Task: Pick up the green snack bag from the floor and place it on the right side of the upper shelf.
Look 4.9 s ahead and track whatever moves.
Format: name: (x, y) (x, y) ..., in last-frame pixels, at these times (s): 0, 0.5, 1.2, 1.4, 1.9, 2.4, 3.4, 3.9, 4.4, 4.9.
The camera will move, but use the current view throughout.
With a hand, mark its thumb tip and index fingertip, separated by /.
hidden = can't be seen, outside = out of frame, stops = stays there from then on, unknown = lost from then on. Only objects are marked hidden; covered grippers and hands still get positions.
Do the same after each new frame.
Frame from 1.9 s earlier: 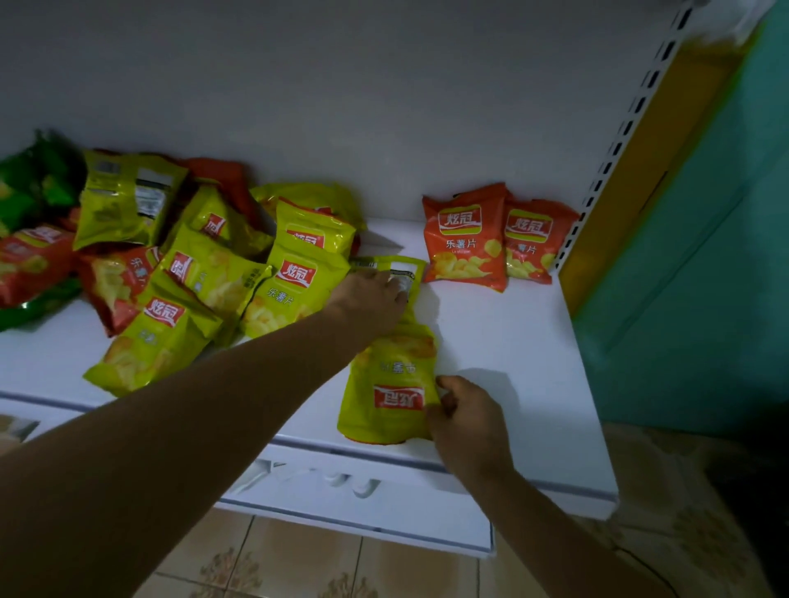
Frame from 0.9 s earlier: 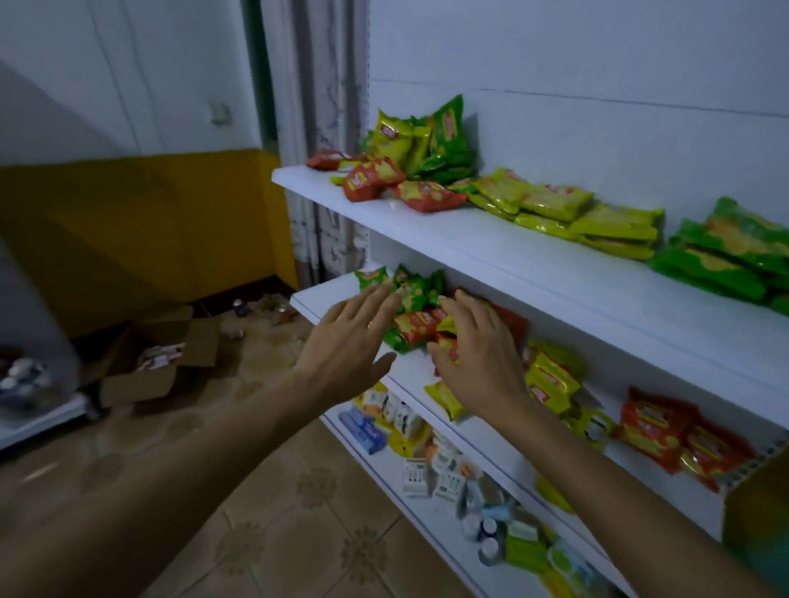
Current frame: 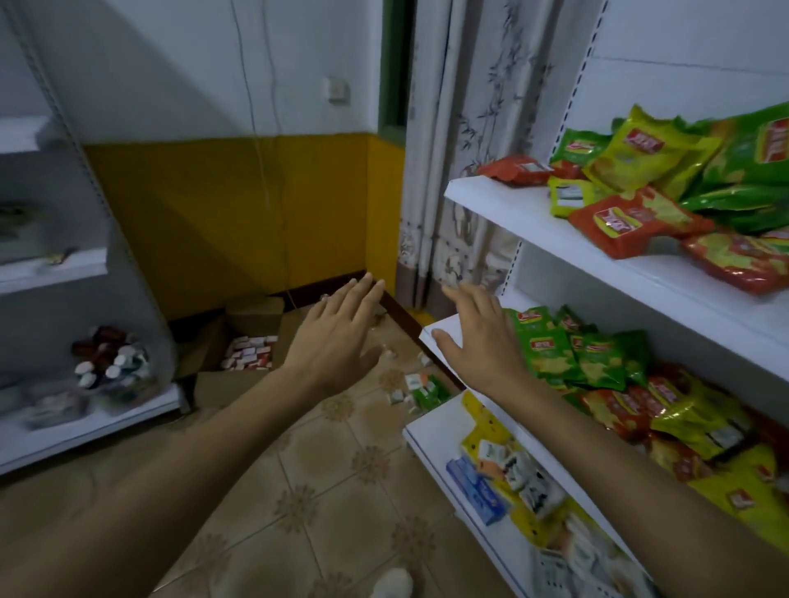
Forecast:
green snack bag: (427, 393) (427, 393) (427, 393) (427, 393) (427, 393) (430, 391) (389, 303) (375, 222) (393, 127) (443, 128)
green snack bag: (440, 395) (440, 395) (440, 395) (440, 395) (440, 395) (442, 403) (397, 296) (382, 208) (386, 129) (406, 145)
left hand: (388, 337)/(378, 270) (380, 253)/(375, 211) (384, 249)/(388, 226) (372, 263)/(378, 246) (385, 331)/(389, 321) (422, 388)/(423, 385) (394, 299)/(398, 301) (379, 221)/(385, 222) (380, 140)/(393, 133) (413, 135)/(440, 124)
right hand: (434, 324)/(446, 283) (395, 250)/(403, 227) (411, 264)/(426, 255) (404, 281)/(420, 280) (402, 354)/(411, 359) (431, 403)/(448, 407) (399, 296)/(408, 302) (370, 208)/(388, 212) (384, 134)/(404, 134) (406, 145)/(438, 147)

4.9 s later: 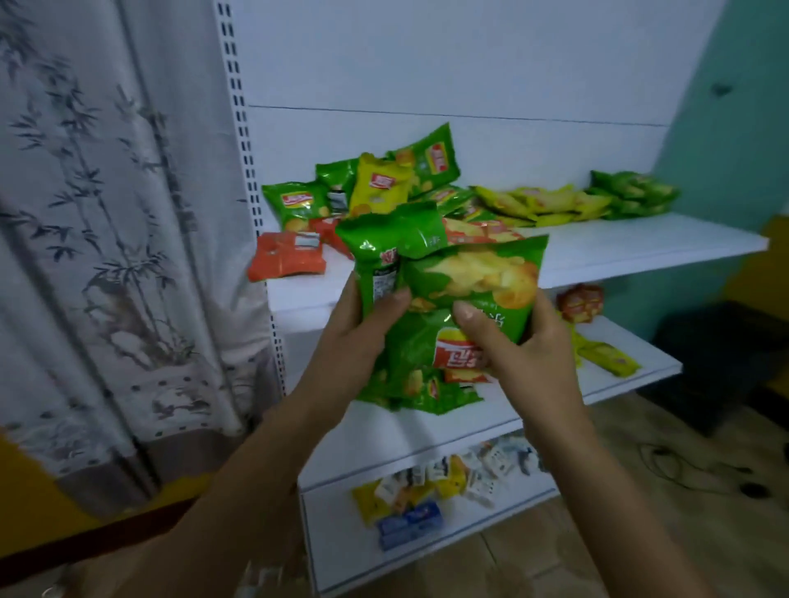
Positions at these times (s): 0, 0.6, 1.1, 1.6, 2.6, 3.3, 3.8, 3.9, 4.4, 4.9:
green snack bag: (387, 253) (567, 304) (636, 200) (654, 203) (680, 197) (670, 210) (712, 186) (712, 183) (674, 210) (667, 221)
green snack bag: (466, 308) (650, 287) (703, 207) (720, 220) (744, 183) (725, 207) (783, 190) (783, 190) (783, 190) (733, 199)
left hand: (408, 288)/(403, 251) (561, 286)/(581, 292) (633, 183)/(600, 167) (665, 207)/(656, 200) (697, 201)/(694, 194) (687, 215)/(657, 207) (710, 185)/(709, 167) (720, 167)/(720, 150) (696, 215)/(663, 211) (685, 222)/(659, 215)
right hand: (463, 308)/(476, 282) (660, 272)/(621, 280) (717, 195)/(698, 197) (721, 213)/(718, 209) (725, 219)/(723, 177) (722, 220)/(678, 207) (724, 196)/(728, 155) (719, 185)/(723, 153) (685, 211)/(671, 204) (711, 199)/(700, 196)

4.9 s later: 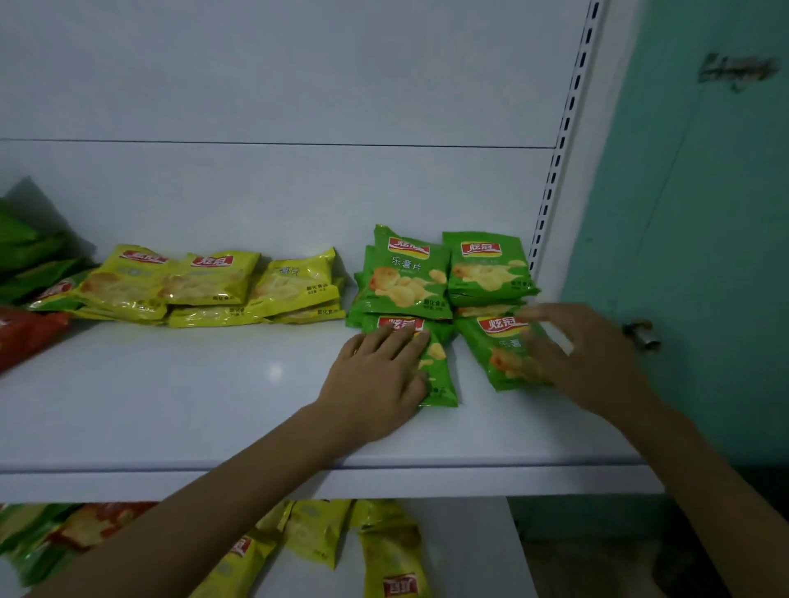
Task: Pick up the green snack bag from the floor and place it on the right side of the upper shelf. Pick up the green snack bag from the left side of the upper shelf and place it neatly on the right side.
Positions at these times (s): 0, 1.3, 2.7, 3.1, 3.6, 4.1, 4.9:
green snack bag: (419, 358) (403, 343) stops
left hand: (425, 373)/(423, 337) (440, 297)/(426, 256) (133, 529)/(139, 432) outside outside outside outside
right hand: (520, 326)/(512, 310) (476, 354)/(485, 334) (207, 466)/(221, 416) outside outside outside outside

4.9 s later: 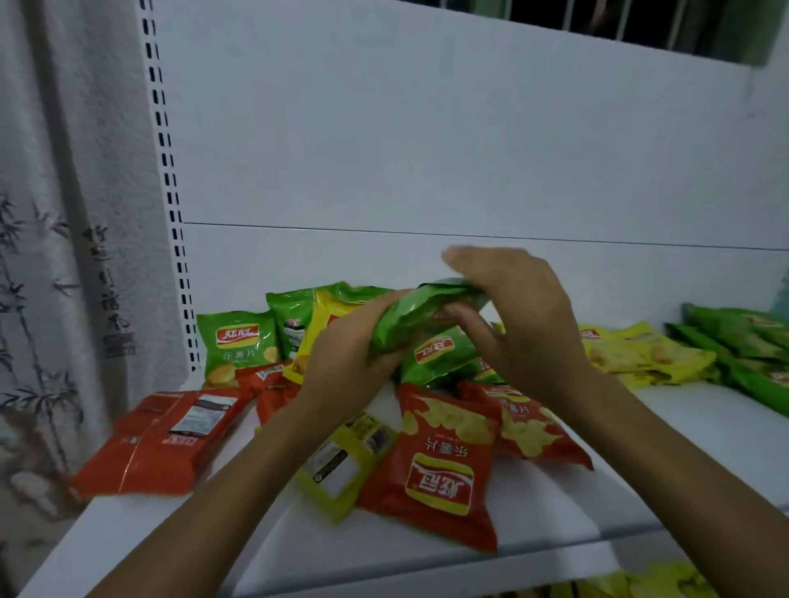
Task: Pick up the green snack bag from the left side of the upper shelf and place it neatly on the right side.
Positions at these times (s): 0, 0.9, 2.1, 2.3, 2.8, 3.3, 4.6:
green snack bag: (422, 313) (369, 373) (753, 404) outside outside outside outside
green snack bag: (439, 356) (438, 361) outside outside outside outside outside
left hand: (417, 336)/(414, 291) (349, 399)/(342, 364) outside outside outside outside outside
right hand: (446, 296)/(446, 255) (434, 334)/(467, 354) outside outside outside outside outside

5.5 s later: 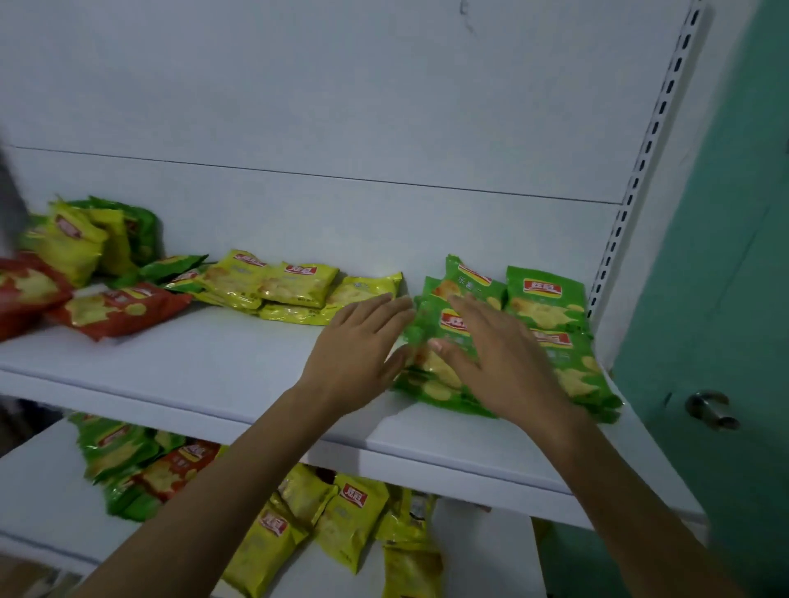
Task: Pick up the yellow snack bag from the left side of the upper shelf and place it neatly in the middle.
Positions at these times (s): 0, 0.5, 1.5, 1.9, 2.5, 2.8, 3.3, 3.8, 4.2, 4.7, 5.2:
yellow snack bag: (68, 243) (68, 243) (68, 243) (63, 237) (85, 228) outside outside outside outside (158, 456) (265, 289)
yellow snack bag: (112, 239) (112, 239) (112, 239) (97, 226) (72, 206) outside outside outside outside (94, 367) (211, 264)
left hand: (406, 345)/(405, 318) outside outside outside/(3, 240) outside/(11, 216) outside outside outside outside (35, 420)/(88, 361) (203, 277)/(211, 237)
right hand: (430, 336)/(445, 288) (4, 376)/(49, 322) outside/(17, 229) (39, 228)/(70, 195) (57, 224)/(80, 201) outside outside outside outside (64, 500)/(100, 491) (230, 277)/(265, 306)

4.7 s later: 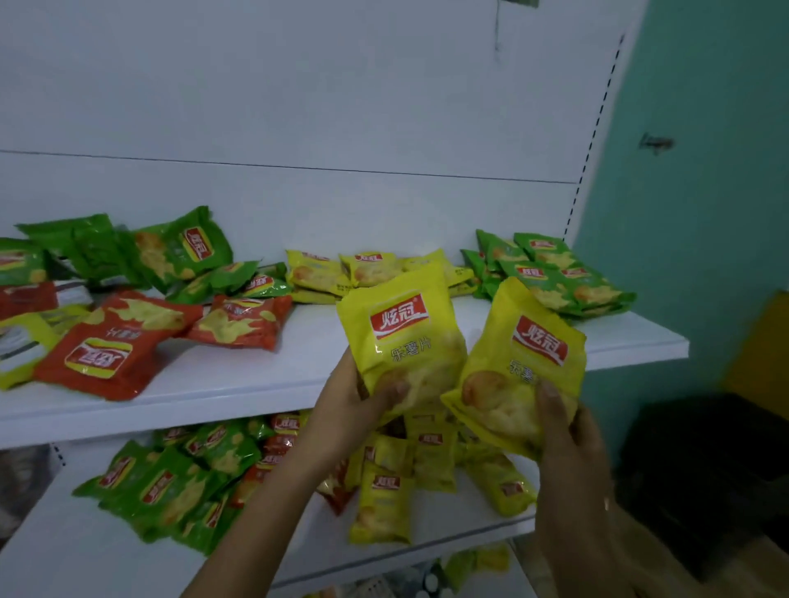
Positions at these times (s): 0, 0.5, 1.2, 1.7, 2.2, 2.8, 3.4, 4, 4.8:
yellow snack bag: (520, 367) (455, 259) (442, 207) (432, 223) (433, 240) (422, 246) stops
yellow snack bag: (404, 339) (401, 253) (378, 249) (385, 257) (375, 256) stops
left hand: (411, 380)/(394, 337) (424, 261)/(392, 231) (377, 240)/(347, 214) (396, 271)/(388, 254) (390, 283)/(388, 258) (393, 282)/(389, 258) (391, 279)/(388, 256) (396, 285)/(386, 253) (398, 274)/(390, 252)
right hand: (547, 383)/(536, 383) (474, 253)/(478, 273) (457, 215)/(473, 210) (452, 223)/(457, 222) (456, 231)/(462, 230) (442, 230)/(445, 222) (413, 246)/(421, 238) (427, 240)/(429, 242) (433, 235)/(436, 247)

